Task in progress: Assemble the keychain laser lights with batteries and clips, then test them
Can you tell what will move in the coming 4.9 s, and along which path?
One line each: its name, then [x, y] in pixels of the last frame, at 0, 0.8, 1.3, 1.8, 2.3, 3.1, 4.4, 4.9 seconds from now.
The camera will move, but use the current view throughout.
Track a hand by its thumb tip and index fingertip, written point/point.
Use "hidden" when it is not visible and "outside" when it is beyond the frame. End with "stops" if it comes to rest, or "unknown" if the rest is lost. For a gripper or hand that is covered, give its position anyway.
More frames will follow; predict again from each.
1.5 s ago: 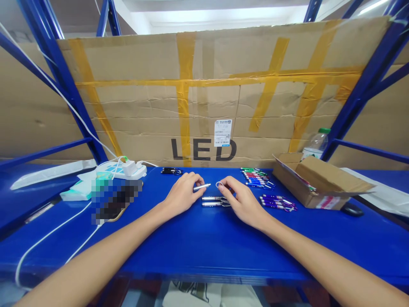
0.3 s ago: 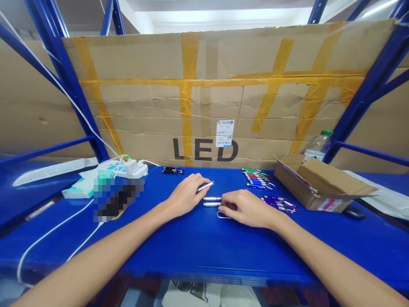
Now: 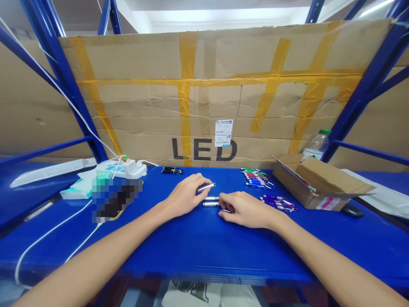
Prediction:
silver laser light body: [206, 187] [210, 193] [209, 194] [207, 195] [205, 196] [206, 205] [208, 212] [207, 211]
left hand: [210, 188]/[213, 186] [215, 196]/[217, 192] [216, 193]/[218, 198] [217, 194]/[216, 201] [217, 196]/[217, 200] [218, 212]/[218, 211] [215, 217]/[214, 213] [212, 202]/[211, 203]
right hand: [221, 214]/[226, 213] [220, 190]/[226, 203] [219, 192]/[221, 199] [225, 191]/[228, 200] [228, 206]/[233, 213] [230, 191]/[237, 200] [229, 191]/[236, 201] [226, 192]/[226, 197]

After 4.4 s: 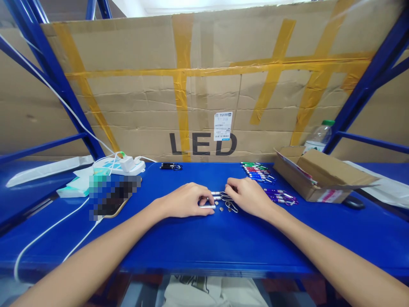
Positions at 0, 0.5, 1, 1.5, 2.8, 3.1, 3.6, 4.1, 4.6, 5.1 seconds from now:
silver laser light body: [215, 194] [215, 194] [213, 193] [214, 176] [212, 183] [210, 178] [210, 179] stops
silver carabiner clip with end cap: [225, 194] [225, 194] [225, 193] [225, 176] [223, 181] stops
left hand: [214, 212]/[213, 208] [211, 197]/[210, 198] [209, 199]/[205, 198] [209, 181]/[207, 181] [212, 186]/[211, 184] [210, 181]/[208, 179] [209, 181]/[211, 178] [210, 181]/[212, 179] [210, 185]/[212, 181] [211, 185]/[213, 181]
right hand: [228, 185]/[235, 195] [226, 187]/[226, 192] [226, 183]/[229, 191] [222, 186]/[223, 175] [219, 186]/[218, 182] [222, 182]/[218, 177] [223, 186]/[212, 179] [221, 187]/[212, 181] [222, 186]/[213, 182] [222, 184]/[214, 182]

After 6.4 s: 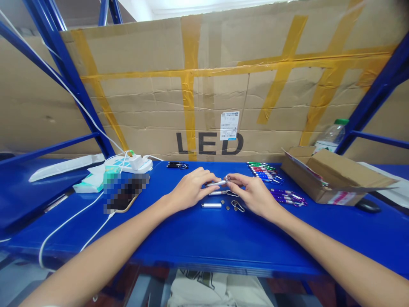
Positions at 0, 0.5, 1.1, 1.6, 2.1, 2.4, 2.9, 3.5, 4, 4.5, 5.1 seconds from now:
silver carabiner clip with end cap: [228, 178] [228, 178] [229, 176] [229, 175] [232, 175] [231, 181] [231, 182] [229, 188] [231, 194] stops
left hand: [219, 187]/[219, 183] [219, 186]/[218, 183] [220, 187]/[222, 181] [220, 186]/[222, 181] [217, 185]/[220, 183] [221, 191]/[222, 188] [218, 190]/[218, 190] [215, 188]/[213, 189] [216, 186]/[216, 186] [220, 188]/[219, 186] [219, 188]/[221, 187]
right hand: [228, 182]/[222, 182] [229, 182]/[223, 180] [231, 181]/[225, 176] [230, 181]/[225, 177] [234, 174]/[231, 178] [232, 180]/[233, 188] [231, 180]/[231, 187] [232, 186]/[231, 188] [232, 185]/[232, 190] [226, 183]/[228, 190] [225, 183]/[227, 191]

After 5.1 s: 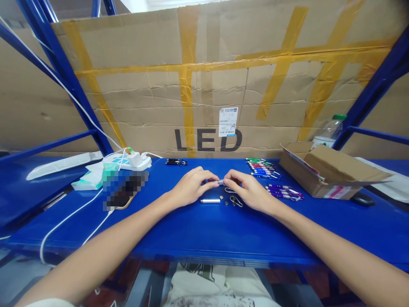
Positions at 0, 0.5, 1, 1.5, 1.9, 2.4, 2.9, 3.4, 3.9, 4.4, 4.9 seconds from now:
silver laser light body: [213, 182] [215, 180] [213, 181] [214, 180] [212, 180] hidden hidden hidden [209, 176] [204, 176] [204, 179]
left hand: [218, 184]/[220, 183] [217, 180]/[220, 183] [219, 185]/[219, 183] [217, 183]/[218, 182] [218, 183]/[218, 183] [217, 184]/[216, 185] [215, 183]/[214, 184] [212, 181]/[212, 180] [211, 180]/[212, 180] [206, 181]/[208, 180] [207, 183]/[209, 182]
right hand: [224, 179]/[226, 186] [229, 175]/[231, 183] [232, 177]/[233, 183] [230, 179]/[233, 179] [231, 179]/[230, 180] [232, 179]/[231, 179] [233, 177]/[233, 181] [234, 173]/[234, 176] [233, 173]/[232, 177] [230, 178]/[228, 181] [234, 177]/[230, 180]

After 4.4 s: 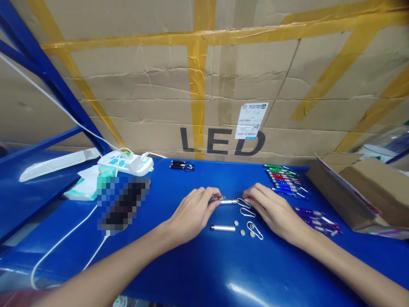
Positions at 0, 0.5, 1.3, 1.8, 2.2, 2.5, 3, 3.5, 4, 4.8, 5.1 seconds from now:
silver laser light body: [215, 198] [215, 202] [218, 206] [226, 210] [223, 213] [224, 216] [218, 216] stops
silver laser light body: [228, 201] [228, 201] [228, 201] [228, 201] [228, 201] [228, 201] [228, 201] [229, 201] [228, 198] [236, 192] [242, 197]
silver carabiner clip with end cap: [243, 203] [243, 203] [243, 203] [243, 203] [243, 203] [243, 203] [243, 203] [242, 203] [242, 199] [251, 190] [255, 191]
left hand: [217, 202]/[219, 198] [218, 204]/[221, 201] [223, 209]/[224, 205] [230, 212]/[230, 207] [229, 212]/[228, 210] [230, 215]/[229, 214] [223, 215]/[222, 212] [221, 210]/[221, 205] [219, 200]/[221, 198] [219, 209]/[216, 204] [218, 211]/[216, 207]
right hand: [247, 199]/[245, 202] [252, 199]/[247, 200] [244, 208]/[244, 209] [244, 209]/[241, 208] [245, 205]/[244, 208] [243, 205]/[242, 208] [244, 211]/[240, 212] [247, 203]/[242, 204] [245, 199]/[240, 200] [254, 191]/[253, 195] [255, 193]/[255, 192]

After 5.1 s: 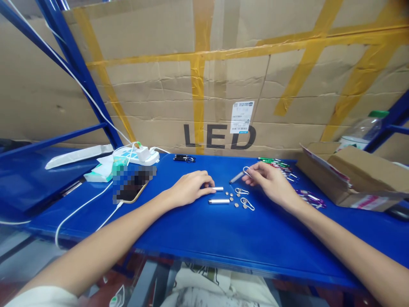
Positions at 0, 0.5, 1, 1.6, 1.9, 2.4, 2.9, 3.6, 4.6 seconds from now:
silver laser light body: [236, 177] [219, 184] [225, 188] [219, 183] [220, 182] [222, 188] [226, 192] [218, 179] [222, 181]
silver carabiner clip with end cap: [247, 171] [235, 184] [235, 187] [232, 187] [233, 184] [235, 182] [235, 173] [234, 181] [236, 181]
left hand: [216, 190]/[214, 188] [223, 185]/[228, 169] [229, 197]/[228, 189] [221, 183]/[221, 185] [222, 182]/[223, 185] [228, 192]/[229, 188] [229, 192]/[231, 193] [222, 183]/[224, 180] [226, 181]/[228, 186]
right hand: [245, 168]/[248, 173] [237, 183]/[238, 188] [237, 187]/[236, 189] [236, 188]/[228, 185] [237, 190]/[227, 185] [238, 187]/[228, 183] [240, 180]/[229, 172] [235, 178]/[231, 182] [234, 181]/[235, 186]

